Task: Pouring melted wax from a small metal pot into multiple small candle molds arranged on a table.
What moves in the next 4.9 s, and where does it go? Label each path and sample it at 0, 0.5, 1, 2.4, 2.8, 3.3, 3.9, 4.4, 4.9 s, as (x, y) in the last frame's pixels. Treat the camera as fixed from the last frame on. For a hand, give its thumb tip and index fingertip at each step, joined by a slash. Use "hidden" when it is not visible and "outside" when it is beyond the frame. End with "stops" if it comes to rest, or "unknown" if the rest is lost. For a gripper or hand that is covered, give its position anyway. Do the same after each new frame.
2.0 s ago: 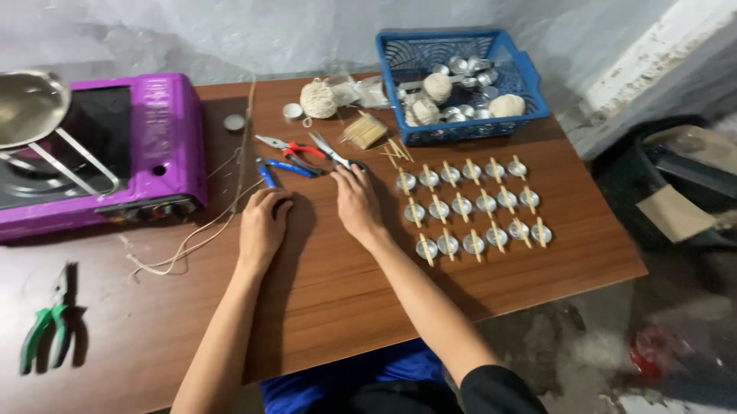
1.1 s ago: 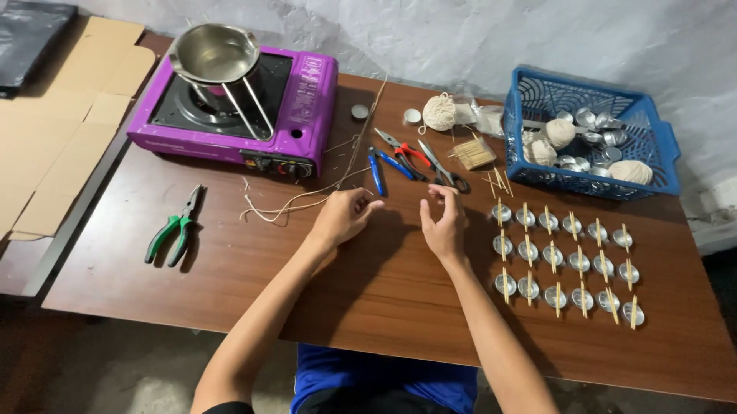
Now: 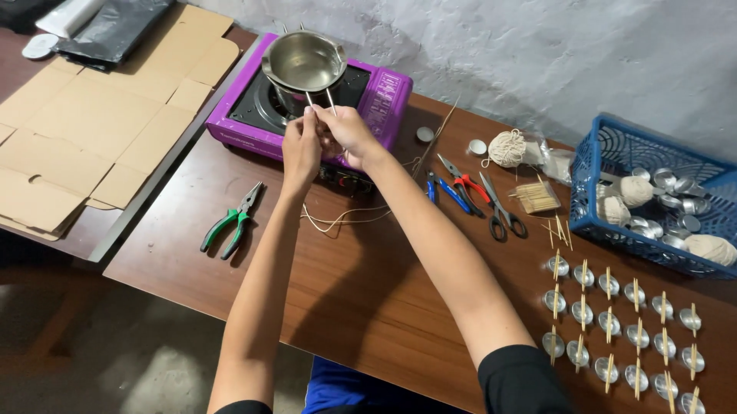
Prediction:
small metal pot with wire handle: (304, 62) (303, 63) (298, 37) (642, 266) (670, 292) (675, 301) (670, 294) stops
left hand: (313, 107)/(320, 124) (314, 97)/(334, 115) (311, 84)/(333, 104) (552, 266)/(555, 254) (563, 264)/(571, 247) (565, 279)/(570, 247) (565, 282)/(569, 247) (565, 281)/(571, 248) (555, 275)/(566, 243)
right hand: (313, 108)/(312, 120) (315, 104)/(309, 114) (313, 85)/(307, 97) (635, 327)/(632, 338) (663, 357)/(656, 364) (666, 364)/(660, 373) (662, 358)/(656, 367) (651, 351)/(644, 359) (654, 348)/(647, 358)

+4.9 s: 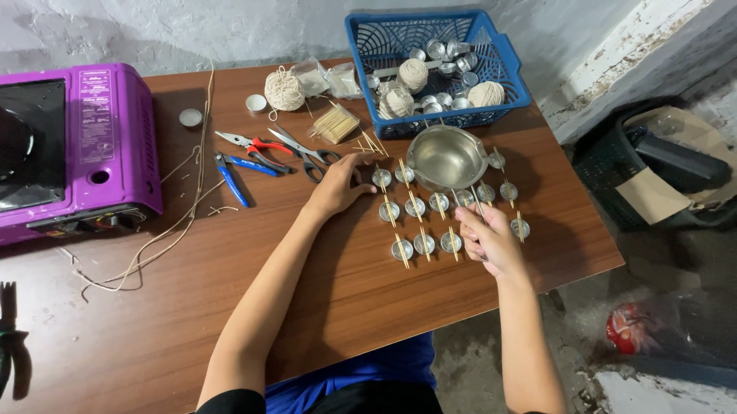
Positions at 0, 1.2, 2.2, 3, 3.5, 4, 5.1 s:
small metal pot with wire handle: (446, 159) (445, 148) (430, 157) (432, 156) (434, 155) (436, 154) (443, 178)
right hand: (459, 208)/(460, 218) (456, 194)/(463, 206) (438, 209)/(441, 217) (440, 207)/(442, 214) (442, 205)/(442, 213) (443, 205)/(444, 213) (457, 234)/(459, 241)

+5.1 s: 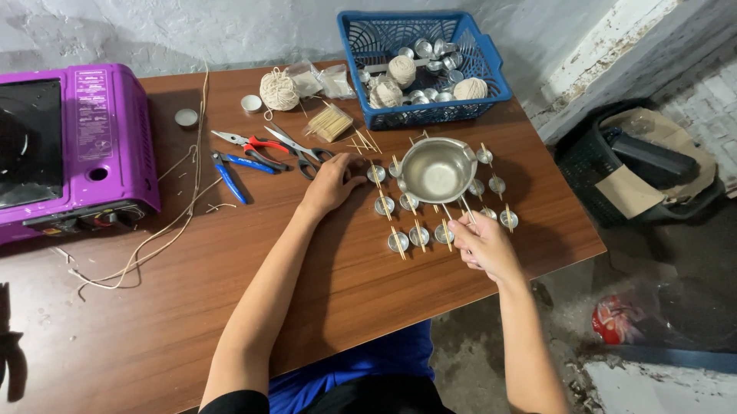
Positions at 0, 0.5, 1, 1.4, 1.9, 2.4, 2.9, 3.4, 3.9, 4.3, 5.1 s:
small metal pot with wire handle: (436, 170) (437, 176) (435, 175) (437, 176) (438, 175) (446, 191) (451, 205) (451, 208) (451, 209) (457, 209) (471, 209)
left hand: (364, 178)/(360, 160) (363, 179)/(359, 160) (362, 179)/(358, 162) (361, 178)/(357, 162) (360, 177)/(357, 160) (357, 178)/(348, 174) (357, 184)/(348, 184) stops
right hand: (452, 223)/(454, 230) (450, 230)/(452, 236) (449, 229)/(451, 236) (450, 230)/(452, 237) (453, 227)/(455, 233) (467, 247)/(469, 256) (470, 263)/(472, 270) (471, 266)/(474, 273) (472, 268)/(475, 275) (476, 265)/(479, 274) (487, 265)/(489, 274)

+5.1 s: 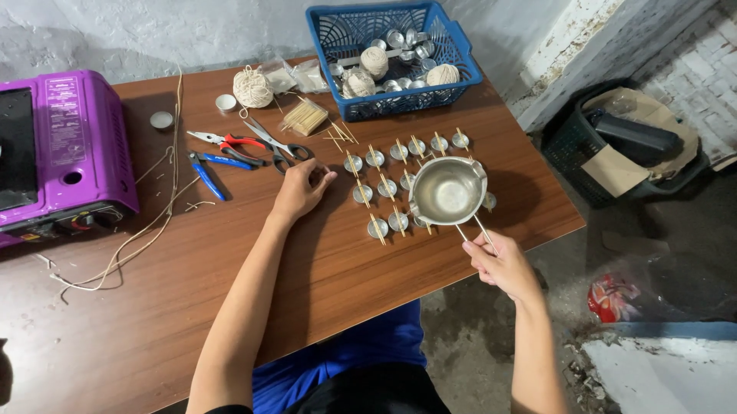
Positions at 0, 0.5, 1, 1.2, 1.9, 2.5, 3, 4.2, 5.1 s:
small metal pot with wire handle: (448, 191) (449, 192) (448, 183) (444, 170) (436, 157) (434, 151) (418, 136) (419, 128) (443, 121)
right hand: (467, 245)/(469, 253) (466, 246)/(469, 254) (470, 233)/(472, 243) (464, 223)/(467, 231) (455, 208)/(458, 214) (454, 196)/(457, 205) (434, 179)/(437, 190) (433, 173)/(435, 182) (451, 165)/(452, 176)

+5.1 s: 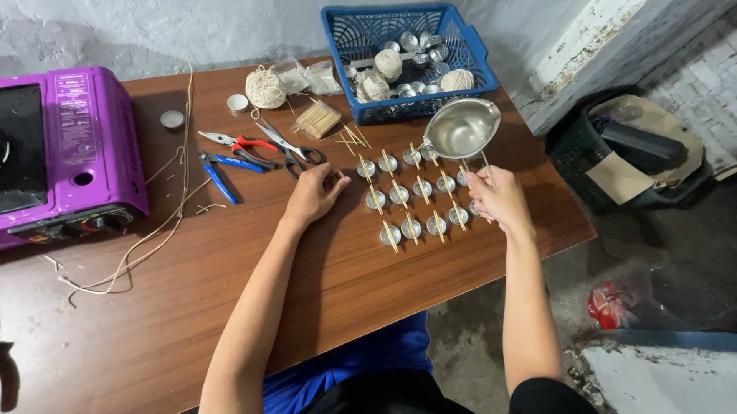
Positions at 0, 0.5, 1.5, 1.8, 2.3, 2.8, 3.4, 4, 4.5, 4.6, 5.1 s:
small metal pot with wire handle: (463, 129) (462, 128) (479, 160) (482, 159) (481, 157) (481, 155) (484, 158) (493, 190) (486, 198) stops
right hand: (469, 174)/(470, 184) (470, 171)/(471, 182) (489, 212)/(492, 222) (492, 211)/(493, 220) (490, 208)/(491, 217) (490, 207)/(490, 215) (496, 209)/(496, 216) (509, 248)/(510, 255) (505, 256)/(507, 263) stops

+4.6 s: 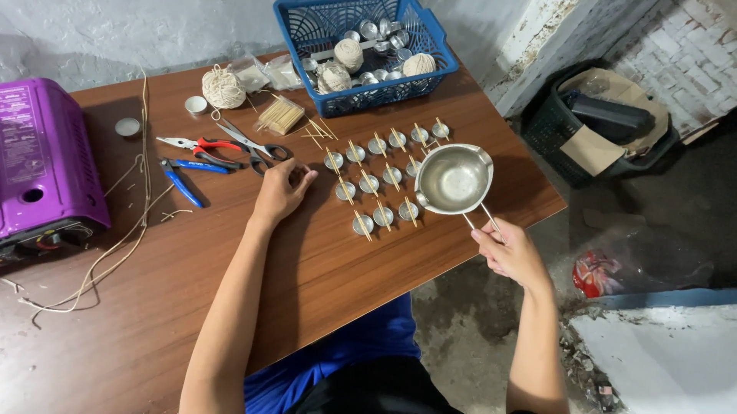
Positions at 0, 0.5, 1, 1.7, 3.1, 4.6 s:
small metal pot with wire handle: (455, 179) (455, 178) (454, 178) (464, 176) (460, 163) (463, 171)
right hand: (476, 234)/(479, 241) (476, 233)/(479, 239) (476, 233)/(479, 240) (484, 232)/(487, 240) (483, 217)/(486, 226) (487, 221)/(489, 232)

